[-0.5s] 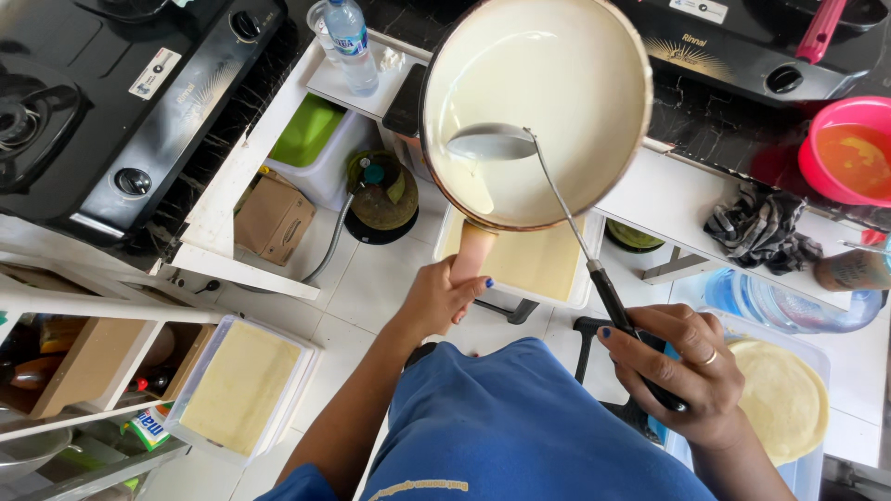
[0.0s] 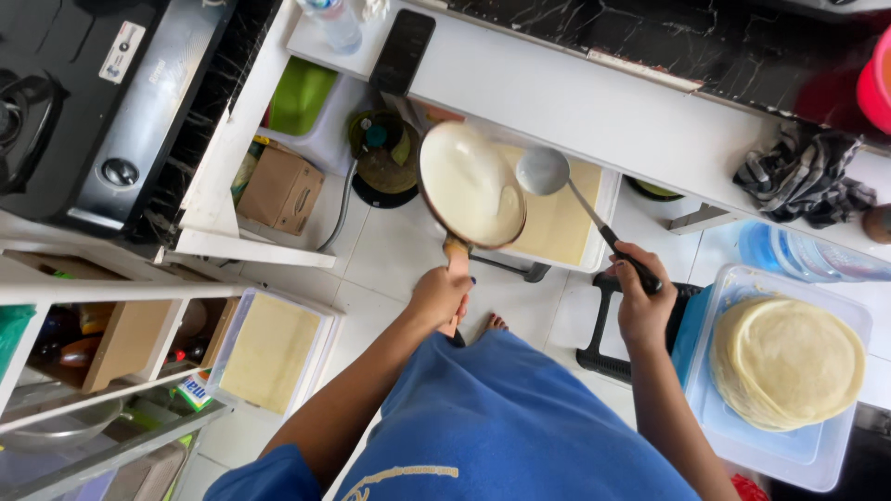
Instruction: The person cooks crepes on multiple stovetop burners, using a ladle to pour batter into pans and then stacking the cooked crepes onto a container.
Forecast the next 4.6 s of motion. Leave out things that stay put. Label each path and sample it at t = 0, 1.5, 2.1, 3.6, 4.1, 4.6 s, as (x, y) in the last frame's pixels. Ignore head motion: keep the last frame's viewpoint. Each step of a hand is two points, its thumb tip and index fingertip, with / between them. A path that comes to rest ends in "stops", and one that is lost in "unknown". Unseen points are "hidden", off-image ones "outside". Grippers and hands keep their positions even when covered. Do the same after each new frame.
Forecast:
cream crepe pan with peach handle: (471, 186) (333, 130) (337, 273) outside outside outside
metal ladle with black handle: (586, 206) (590, 259) (580, 259) hidden hidden hidden
left hand: (466, 283)/(463, 300) (375, 276)/(368, 292) (355, 307)/(347, 307) (24, 231)/(42, 251) outside/(8, 183) outside/(4, 194)
right hand: (617, 265)/(613, 251) (611, 261)/(609, 259) (599, 260)/(601, 260) unknown

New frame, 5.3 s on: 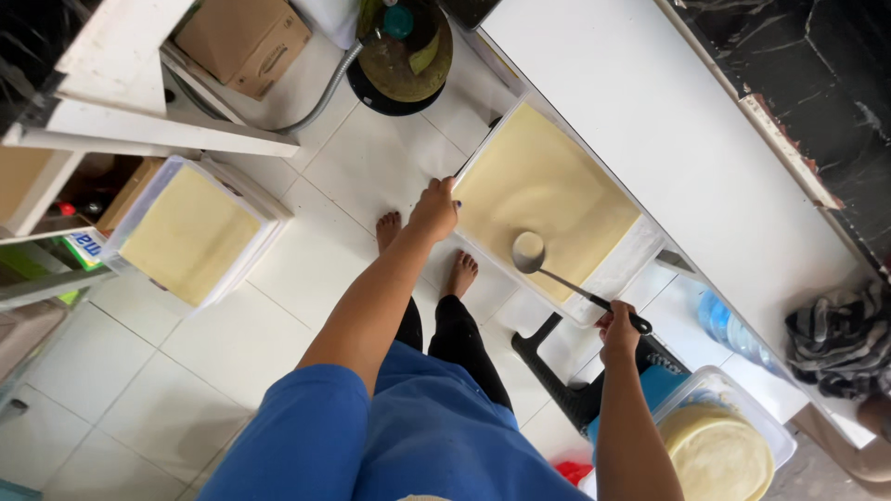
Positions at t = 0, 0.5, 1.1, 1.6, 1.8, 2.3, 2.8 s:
metal ladle with black handle: (571, 285) (569, 290) (398, 291) (244, 291) (200, 290) (64, 238) (6, 244)
translucent rectangular batter tub: (553, 209) (525, 229) (323, 266) (208, 280) (191, 276) (145, 262) (117, 259)
left hand: (455, 202)/(450, 184) (407, 268)/(405, 256) (264, 344)/(266, 340) (179, 361)/(192, 356) (167, 401)/(180, 394) outside outside
right hand: (615, 305)/(612, 306) (612, 280)/(626, 277) (410, 258)/(423, 241) (221, 265)/(247, 238) (167, 264)/(186, 247) (88, 250)/(90, 231) (40, 249)/(32, 231)

